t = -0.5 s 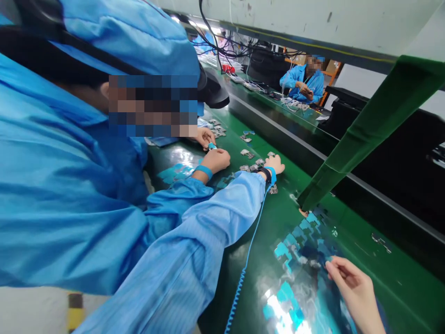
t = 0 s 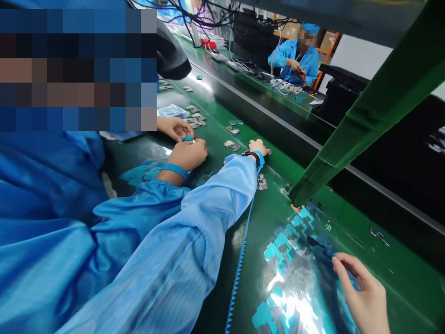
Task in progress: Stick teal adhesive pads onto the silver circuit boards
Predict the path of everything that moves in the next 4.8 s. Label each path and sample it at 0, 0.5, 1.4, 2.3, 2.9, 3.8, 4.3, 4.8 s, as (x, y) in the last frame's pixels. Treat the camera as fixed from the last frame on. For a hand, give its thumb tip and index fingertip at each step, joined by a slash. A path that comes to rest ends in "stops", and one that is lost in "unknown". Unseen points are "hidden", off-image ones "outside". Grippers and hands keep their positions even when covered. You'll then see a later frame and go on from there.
silver circuit board: (268, 151) (284, 194) (329, 307) (330, 320) stops
teal adhesive pad: (328, 253) (349, 289) outside (331, 325) (330, 323) stops
left hand: (269, 148)/(264, 143) (281, 201)/(287, 193) (319, 304)/(332, 294) (318, 307)/(333, 304) (320, 304)/(333, 304) (324, 329)/(331, 305) (318, 333)/(328, 303) outside/(328, 305)
right hand: (335, 262)/(335, 262) (355, 294)/(355, 293) outside outside outside outside outside outside

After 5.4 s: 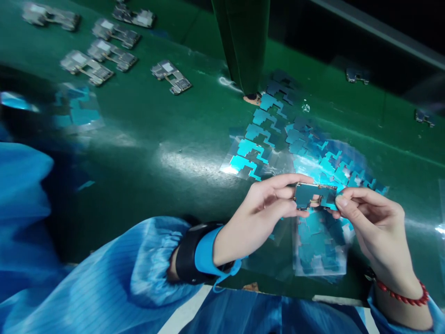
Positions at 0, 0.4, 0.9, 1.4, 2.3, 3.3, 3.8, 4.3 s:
left hand: (305, 205)/(317, 183) (306, 209)/(317, 184) (306, 211)/(316, 182) (309, 213)/(316, 184) (312, 198)/(313, 183) (316, 198)/(315, 183) (316, 195)/(315, 182) (317, 200)/(319, 183)
right hand: (336, 202)/(337, 200) (335, 202)/(336, 200) (336, 202)/(338, 202) (336, 202)/(338, 202) (335, 202)/(337, 202) (333, 199)/(337, 203) (343, 194)/(341, 194) (338, 196)/(330, 188)

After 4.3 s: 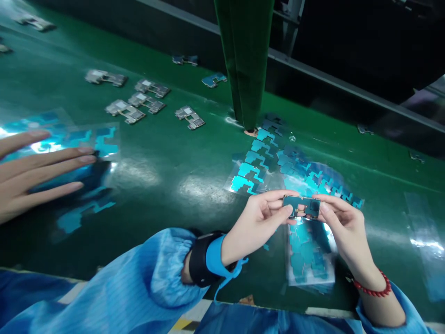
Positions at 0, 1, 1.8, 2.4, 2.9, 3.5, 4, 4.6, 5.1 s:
silver circuit board: (301, 207) (302, 207) (324, 177) (319, 122) (326, 122) (340, 124) stops
teal adhesive pad: (301, 206) (302, 207) (324, 176) hidden hidden hidden hidden hidden hidden
circuit board with teal pad: (185, 59) (185, 59) (185, 59) (185, 59) (185, 59) (282, 52) (301, 191) (293, 192) (284, 174)
left hand: (300, 208)/(302, 196) (302, 209)/(302, 198) (286, 187)/(291, 186) (278, 191)/(286, 183) (272, 189)/(281, 178) (261, 171)/(269, 165) (291, 190)/(293, 184) (287, 196)/(292, 192) (285, 184)/(276, 182)
right hand: (318, 206)/(312, 200) (320, 204)/(314, 204) (334, 178)/(335, 170) (314, 107)/(319, 100) (232, 75)/(234, 70) (287, 79)/(289, 69) (313, 202)/(312, 180) (304, 179)/(305, 187) (303, 169)/(296, 177)

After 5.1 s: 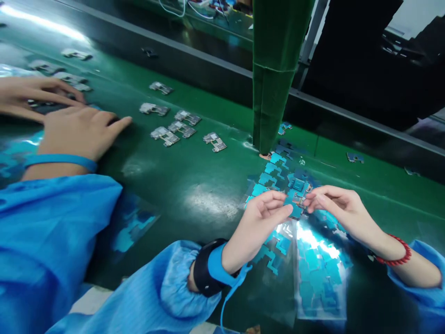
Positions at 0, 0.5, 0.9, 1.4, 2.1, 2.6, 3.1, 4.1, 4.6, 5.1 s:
circuit board with teal pad: (297, 199) (297, 217) (295, 217) (291, 213) (290, 209) (290, 209) (289, 208) (319, 157) (387, 174) (387, 174)
left hand: (298, 208)/(288, 205) (313, 240)/(304, 223) (317, 245)/(303, 226) (311, 233)/(301, 219) (292, 201)/(300, 209) (284, 195)/(297, 206) (280, 194)/(294, 204) (285, 192)/(291, 196) (283, 199)/(292, 200) (279, 195)/(287, 193)
right hand: (314, 196)/(307, 201) (294, 198)/(297, 210) (293, 200)/(297, 212) (294, 195)/(295, 209) (304, 215)/(309, 216) (310, 208)/(306, 212) (310, 200)/(307, 211) (333, 154)/(330, 165) (339, 160)/(341, 162) (331, 196)/(332, 185)

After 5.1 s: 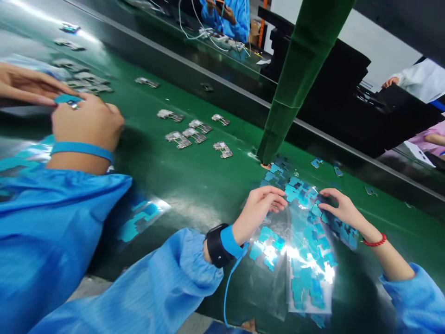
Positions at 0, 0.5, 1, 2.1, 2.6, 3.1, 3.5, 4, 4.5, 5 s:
clear sheet of teal pads: (342, 229) (345, 196) (355, 180) (309, 222) (307, 222) (307, 222) (312, 219) (306, 233) (300, 221) (292, 219)
left hand: (279, 197)/(285, 196) (289, 212)/(293, 208) (296, 216)/(296, 210) (296, 215)/(300, 210) (274, 190)/(279, 186) (272, 188)/(274, 186) (295, 190)/(306, 206) (305, 209)/(312, 213) (293, 198)/(299, 195) (284, 195)/(292, 194)
right hand: (320, 204)/(320, 196) (353, 185)/(355, 183) (366, 174)/(369, 172) (303, 217)/(300, 212) (304, 236)/(301, 217) (304, 229)/(297, 216) (335, 221)/(319, 206) (331, 235)/(315, 220) (300, 254)/(293, 229) (295, 242)/(289, 232)

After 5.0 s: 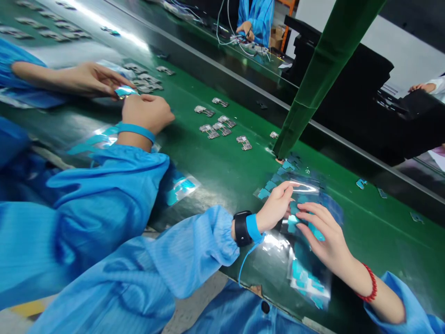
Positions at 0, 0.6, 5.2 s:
clear sheet of teal pads: (300, 210) (317, 235) hidden
silver circuit board: (220, 102) (220, 102) (310, 209)
left hand: (294, 187)/(302, 187) (309, 214)/(303, 217) (307, 216)/(313, 209)
right hand: (301, 227)/(297, 217) (344, 208)/(338, 210) unknown

